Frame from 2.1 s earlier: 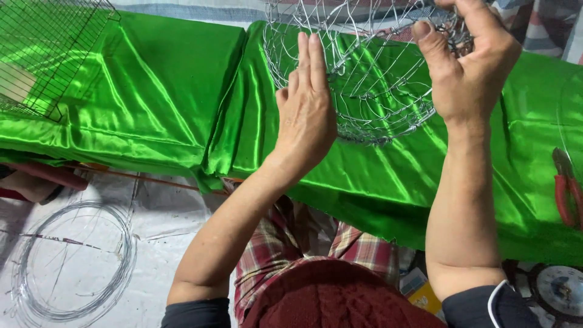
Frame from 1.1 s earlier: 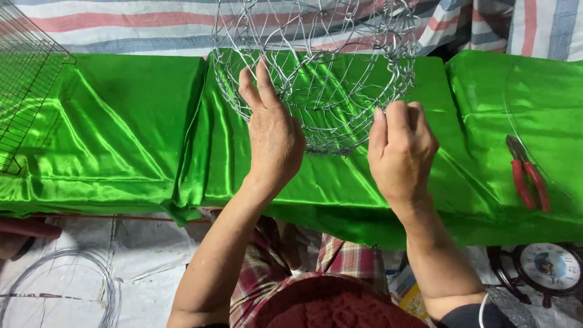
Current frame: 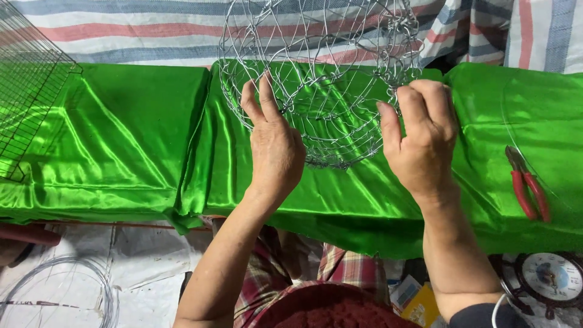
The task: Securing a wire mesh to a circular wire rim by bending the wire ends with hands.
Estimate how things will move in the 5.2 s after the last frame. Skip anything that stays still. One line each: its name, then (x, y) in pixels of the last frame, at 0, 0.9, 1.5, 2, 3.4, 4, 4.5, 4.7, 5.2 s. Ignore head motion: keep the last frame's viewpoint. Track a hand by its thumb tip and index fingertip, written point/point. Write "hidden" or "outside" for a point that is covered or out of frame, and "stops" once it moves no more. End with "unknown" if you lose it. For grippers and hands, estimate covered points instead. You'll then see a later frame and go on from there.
round wire mesh basket: (319, 73) (355, 98) (327, 118) (319, 116) (317, 128) (308, 129) (320, 122) (321, 122) (316, 105)
left hand: (286, 134)/(264, 74) (299, 51)/outside (399, 152)/(366, 169) (384, 163)/(357, 163) (354, 40)/(351, 38) (367, 60)/(358, 7) (311, 210)/(268, 164) (312, 195)/(273, 155) (330, 157)/(285, 135)
right hand: (380, 98)/(393, 94) outside (432, 58)/(424, 74) (381, 119)/(376, 119) (302, 211)/(325, 183) (331, 189)/(370, 171) (354, 209)/(388, 186) (358, 200)/(393, 179) (349, 152)/(378, 131)

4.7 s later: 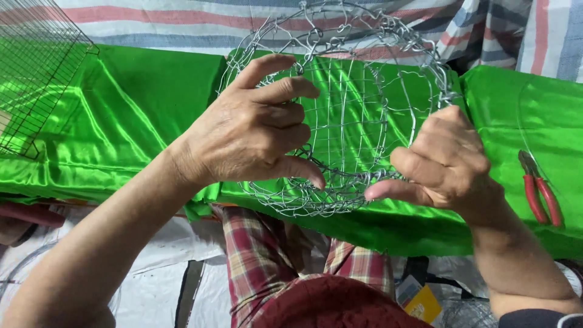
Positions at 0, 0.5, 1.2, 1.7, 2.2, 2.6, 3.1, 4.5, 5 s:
round wire mesh basket: (339, 109) (334, 93) (331, 122) (328, 123) (336, 106) (334, 114) (341, 104) (339, 116) (332, 116)
left hand: (327, 182)/(289, 140) (346, 145)/(301, 121) (376, 91)/(349, 88) (386, 94)/(356, 93) (379, 46)/(336, 60) (408, 90)/(378, 65) (411, 68)/(375, 70) (370, 57)/(356, 67) (293, 51)/(288, 41)
right hand: (372, 189)/(407, 170) (365, 141)/(394, 122) (384, 76)/(388, 89) (404, 52)/(397, 56) (406, 21)/(410, 24) (435, 89)/(446, 74) (376, 157)/(391, 138) (382, 38)/(375, 43) unknown

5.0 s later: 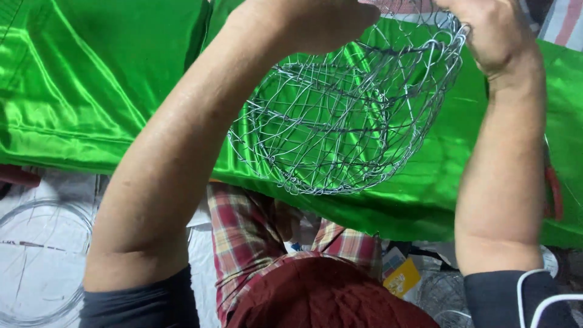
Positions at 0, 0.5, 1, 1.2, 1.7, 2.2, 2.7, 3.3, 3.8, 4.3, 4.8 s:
round wire mesh basket: (344, 91) (347, 84) (349, 79) (351, 79) (339, 85) (338, 89) (339, 86) (338, 86) (336, 85) (334, 88) (360, 74)
left hand: outside (202, 31)/outside (236, 80)/(229, 55) (241, 95)/(218, 70) (289, 136)/(296, 133) (283, 137)/(293, 154) (281, 140)/(289, 157) (279, 138)/(290, 156) (282, 137)/(291, 157) (232, 131)/(235, 114) (252, 93)/(229, 67)

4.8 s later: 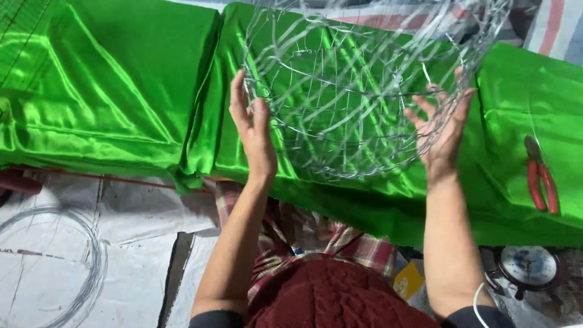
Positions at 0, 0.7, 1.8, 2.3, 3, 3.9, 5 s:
round wire mesh basket: (364, 82) (353, 86) (353, 82) (354, 86) (356, 89) (351, 90) (372, 96)
left hand: (263, 97)/(239, 72) (276, 128)/(250, 99) (248, 90)/(248, 73) (295, 151)/(271, 133) (299, 149)/(293, 143) (256, 118)/(262, 128) (247, 50)/(251, 15)
right hand: (472, 97)/(459, 77) (453, 90)/(438, 69) (443, 115)/(434, 99) (336, 170)/(361, 151) (336, 169)/(362, 170) (336, 178)/(359, 177) (422, 142)/(432, 109)

